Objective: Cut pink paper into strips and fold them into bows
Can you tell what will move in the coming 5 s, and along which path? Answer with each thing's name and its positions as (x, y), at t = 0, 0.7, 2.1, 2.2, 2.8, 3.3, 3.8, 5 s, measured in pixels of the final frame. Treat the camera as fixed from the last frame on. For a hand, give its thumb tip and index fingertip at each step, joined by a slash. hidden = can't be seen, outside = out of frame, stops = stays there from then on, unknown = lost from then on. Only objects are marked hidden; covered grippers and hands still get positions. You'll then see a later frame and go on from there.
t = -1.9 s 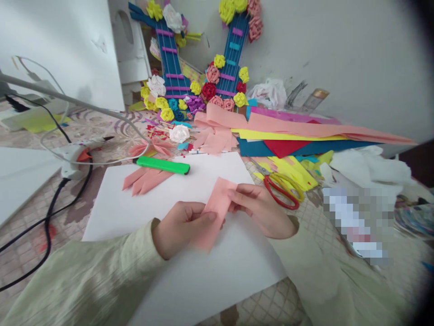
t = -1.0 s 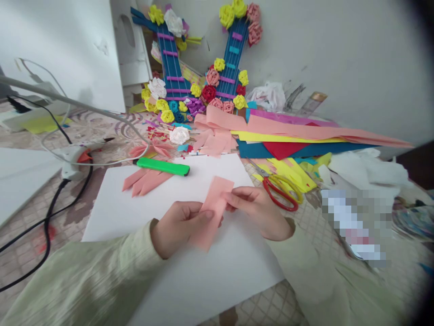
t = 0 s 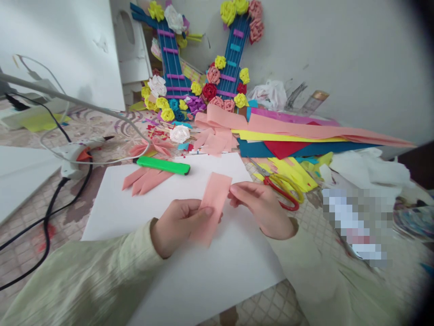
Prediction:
pink paper rectangle: (212, 207) (209, 205) (207, 203) (207, 203) (205, 200) (201, 197) (197, 206) (184, 214)
left hand: (216, 210)/(219, 220) (214, 206)/(215, 211) (210, 200)/(218, 207) (210, 201)/(218, 208) (209, 199)/(219, 203) (205, 195)/(214, 195) (215, 207)/(216, 210) (181, 173)/(183, 177)
right hand: (231, 189)/(228, 193) (222, 204)/(217, 209) (214, 210)/(212, 214) (214, 210)/(211, 214) (212, 212)/(209, 216) (208, 219)/(209, 223) (206, 227)/(208, 231) (205, 241)/(208, 250)

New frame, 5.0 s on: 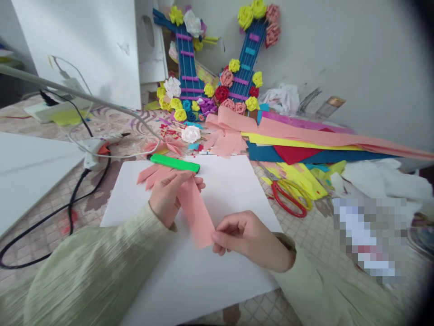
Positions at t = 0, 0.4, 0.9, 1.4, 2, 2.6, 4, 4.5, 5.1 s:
pink paper rectangle: (195, 210) (196, 204) (212, 228) (211, 219) (219, 198) (223, 192) (223, 215) (217, 235) (217, 238)
left hand: (193, 172)/(194, 176) (188, 168)/(191, 172) (210, 192)/(215, 198) (203, 183)/(205, 184) (198, 176)/(195, 178) (189, 175)/(189, 177) (224, 216)/(225, 189) (221, 211)/(224, 217) (220, 206)/(227, 212)
right hand: (213, 238)/(216, 246) (217, 230)/(221, 239) (218, 216)/(212, 212) (218, 215)/(213, 225) (251, 188)/(246, 196) (252, 188)/(250, 187) (242, 204)/(243, 214) (236, 203)/(240, 210) (234, 212)/(229, 214)

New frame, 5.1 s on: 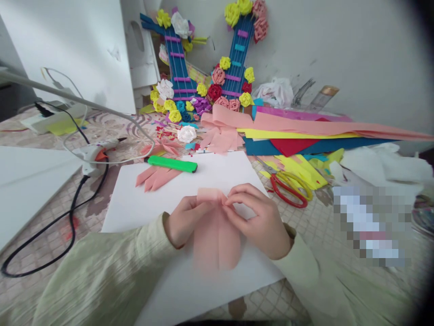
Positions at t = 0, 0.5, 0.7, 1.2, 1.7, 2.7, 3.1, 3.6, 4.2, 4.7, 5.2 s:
left hand: (219, 202)/(226, 208) (225, 208)/(225, 212) (226, 214)/(227, 216) (228, 219)/(227, 221) (226, 219)/(221, 228) (224, 219)/(212, 230) (227, 227)/(215, 234) (229, 218)/(221, 228) (225, 220)/(216, 228) (226, 219)/(210, 230) (222, 217)/(205, 227)
right hand: (232, 207)/(227, 209) (228, 208)/(223, 203) (223, 208)/(222, 207) (225, 206)/(225, 209) (228, 202)/(225, 208) (228, 203)/(224, 206) (230, 201)/(228, 205) (230, 204)/(228, 206) (229, 202)/(227, 204) (226, 205)/(224, 210) (226, 206)/(223, 210)

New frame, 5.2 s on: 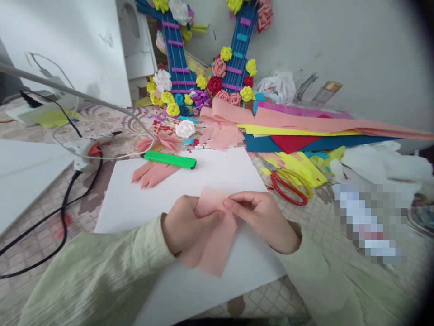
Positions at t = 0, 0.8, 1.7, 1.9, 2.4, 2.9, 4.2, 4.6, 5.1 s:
pink paper rectangle: (211, 231) (207, 224) (205, 229) (206, 240) (206, 233) (213, 240) (208, 235) (210, 236) (212, 236)
left hand: (222, 215)/(205, 226) (222, 206)/(203, 221) (220, 200)/(216, 200) (218, 202)/(215, 205) (216, 196)/(212, 199) (210, 189)/(211, 196) (204, 204)/(209, 208) (202, 209)/(210, 214) (208, 208)/(212, 212)
right hand: (226, 204)/(223, 207) (225, 207)/(222, 209) (224, 213)/(221, 216) (222, 220)/(219, 223) (224, 209)/(216, 202) (221, 213)/(223, 222) (222, 204)/(218, 203) (222, 204)/(213, 202) (218, 207)/(212, 204)

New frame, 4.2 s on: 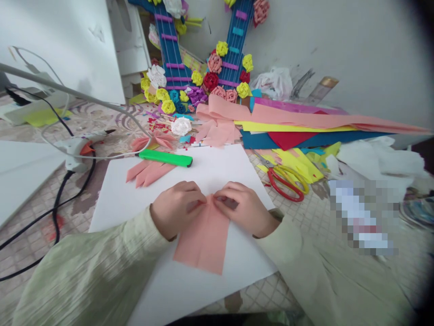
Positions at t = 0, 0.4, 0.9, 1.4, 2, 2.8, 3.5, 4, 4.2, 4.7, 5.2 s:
pink paper rectangle: (205, 233) (207, 234) (208, 234) (208, 235) (209, 234) (210, 234) (212, 234) stops
left hand: (201, 202)/(205, 206) (199, 207)/(207, 212) (204, 206)/(209, 210) (207, 208)/(209, 209) (207, 210)/(210, 212) (204, 210)/(210, 215) (204, 210)/(209, 217) (204, 211)/(211, 216) (204, 211)/(210, 216) (203, 214)/(209, 220) (200, 225)/(212, 214)

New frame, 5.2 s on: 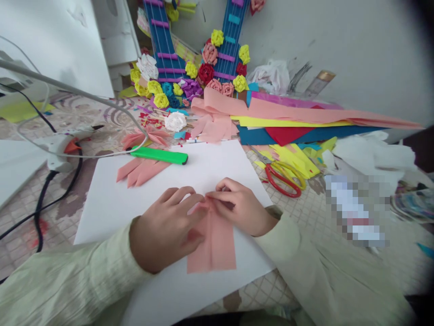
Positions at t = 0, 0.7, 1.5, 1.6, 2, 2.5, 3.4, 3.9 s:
pink paper rectangle: (211, 233) (211, 233) (210, 233) (210, 234) (210, 233) (210, 233) (215, 234) (213, 219)
left hand: (197, 225)/(209, 213) (205, 244)/(202, 223) (203, 220)/(209, 218) (202, 219)/(208, 217) (203, 218)/(208, 217) (202, 218)/(206, 217) (201, 193)/(206, 181) (206, 218)/(210, 184)
right hand: (215, 201)/(205, 200) (216, 199)/(204, 198) (218, 201)/(211, 200) (217, 201)/(210, 201) (217, 201)/(208, 198) (219, 195)/(208, 190) (234, 202)/(232, 201) (229, 192)/(232, 189)

